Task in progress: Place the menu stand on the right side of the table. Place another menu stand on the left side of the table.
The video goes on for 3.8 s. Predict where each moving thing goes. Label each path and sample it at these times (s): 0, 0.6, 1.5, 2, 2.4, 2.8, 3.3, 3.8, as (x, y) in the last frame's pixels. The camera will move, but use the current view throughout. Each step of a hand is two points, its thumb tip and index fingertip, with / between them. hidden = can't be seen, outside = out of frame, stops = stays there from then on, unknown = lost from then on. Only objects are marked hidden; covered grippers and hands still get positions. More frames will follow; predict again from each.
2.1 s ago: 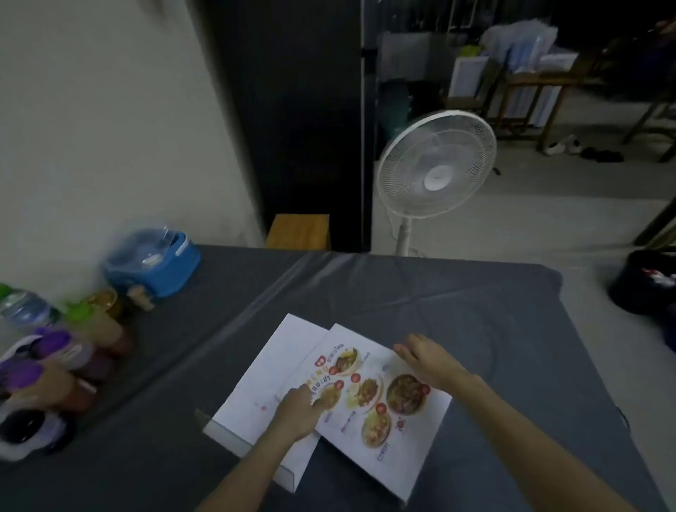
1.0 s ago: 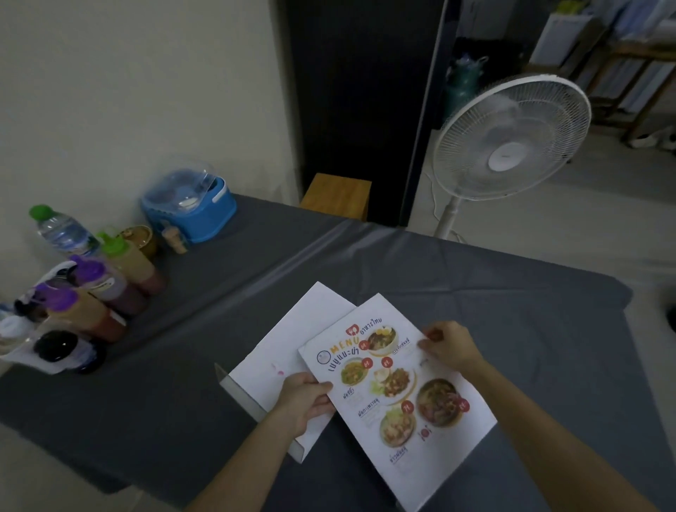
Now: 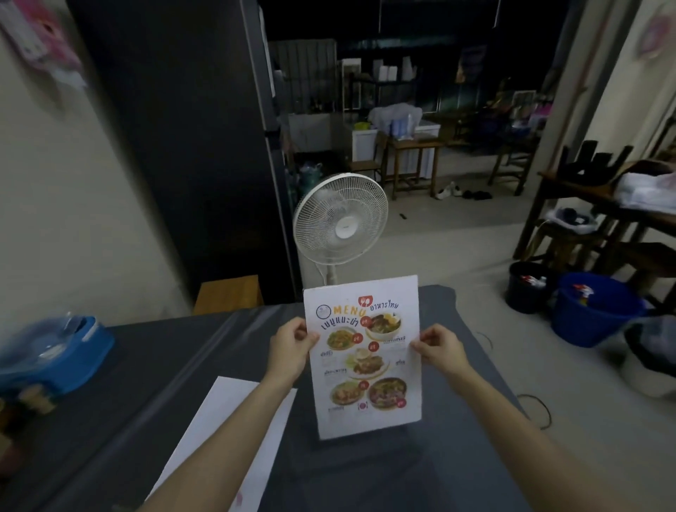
Thai food menu stand: (365, 360) (355, 369) (358, 373) stops
Chinese food menu stand: (220, 449) (220, 449) (220, 449) (220, 449) (220, 449) (220, 449) (213, 461) (220, 456)
left hand: (314, 333)/(313, 336) (305, 349)/(305, 350) (308, 356)/(307, 357) (290, 408)/(286, 400) (232, 451)/(230, 447) (163, 476)/(158, 472) (160, 466)/(155, 466) (177, 451)/(171, 453)
right hand: (412, 344)/(422, 345) (400, 353)/(409, 354) (402, 356)/(409, 359) (396, 414)/(405, 415) (325, 478)/(335, 457) (263, 491)/(278, 462) (247, 473)/(262, 460) (261, 444)/(268, 455)

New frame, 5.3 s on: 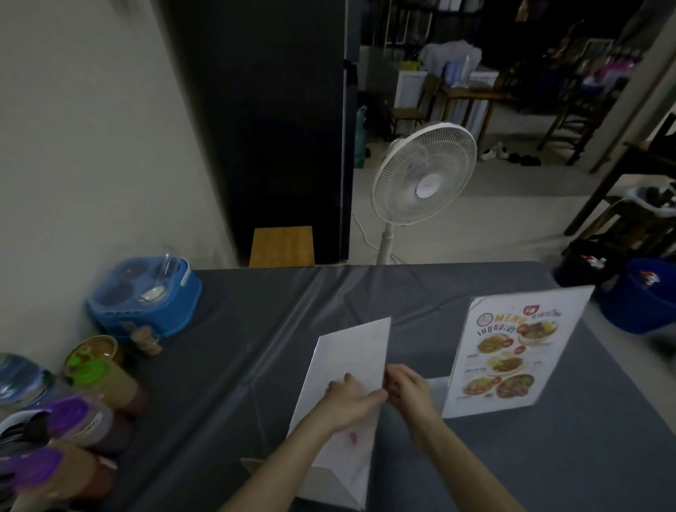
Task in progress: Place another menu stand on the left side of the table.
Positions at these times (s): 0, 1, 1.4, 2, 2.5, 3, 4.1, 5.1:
Chinese food menu stand: (340, 406) (365, 393) (370, 372) (371, 369) (372, 372) (371, 368) (239, 254) (228, 255)
left hand: (388, 390)/(357, 386) (344, 382)/(351, 368) (338, 356)/(343, 348) (334, 355)/(338, 349) (327, 354)/(328, 346) (322, 347)/(322, 341) (195, 233)/(195, 233) (187, 239)/(186, 239)
right hand: (388, 375)/(377, 378) (407, 373)/(404, 370) (420, 343)/(419, 333) (423, 348)/(425, 340) (422, 341)/(419, 341) (420, 340)/(416, 343) (278, 230)/(277, 231) (265, 231)/(265, 230)

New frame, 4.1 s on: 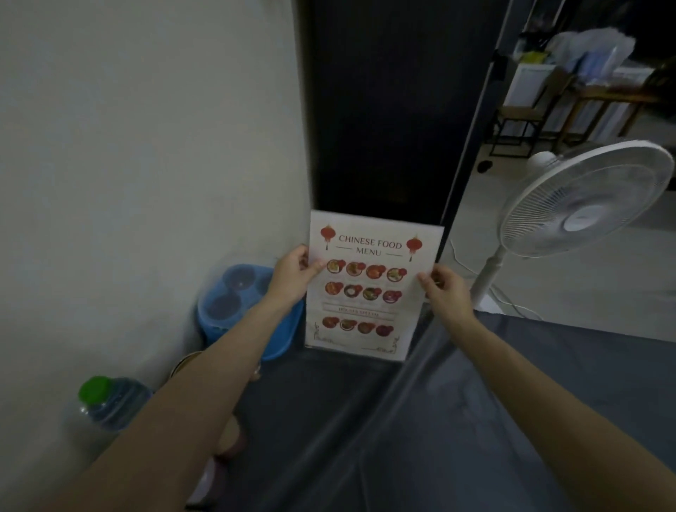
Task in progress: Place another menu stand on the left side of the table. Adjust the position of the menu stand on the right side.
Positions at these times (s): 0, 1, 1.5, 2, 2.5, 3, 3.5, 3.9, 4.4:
Chinese food menu stand: (365, 292) (348, 288) (343, 289) stops
left hand: (321, 262)/(320, 259) (307, 263)/(304, 260) (304, 290)/(302, 291) (393, 426)/(376, 384) outside/(442, 463) outside outside outside outside
right hand: (423, 274)/(418, 273) (400, 269)/(398, 266) (403, 311)/(405, 301) (425, 447)/(438, 404) outside/(513, 480) outside outside outside outside

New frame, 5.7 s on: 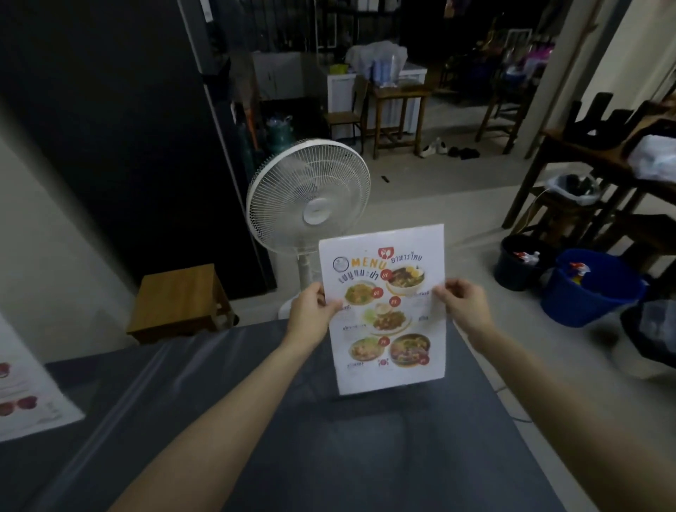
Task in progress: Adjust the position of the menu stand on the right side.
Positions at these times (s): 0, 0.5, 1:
Thai food menu stand: (386, 315) (399, 281) (402, 282)
left hand: (340, 300)/(335, 295) (360, 272)/(357, 267) (364, 274)/(360, 270)
right hand: (436, 287)/(436, 289) (444, 261)/(444, 261) (443, 261)/(444, 260)

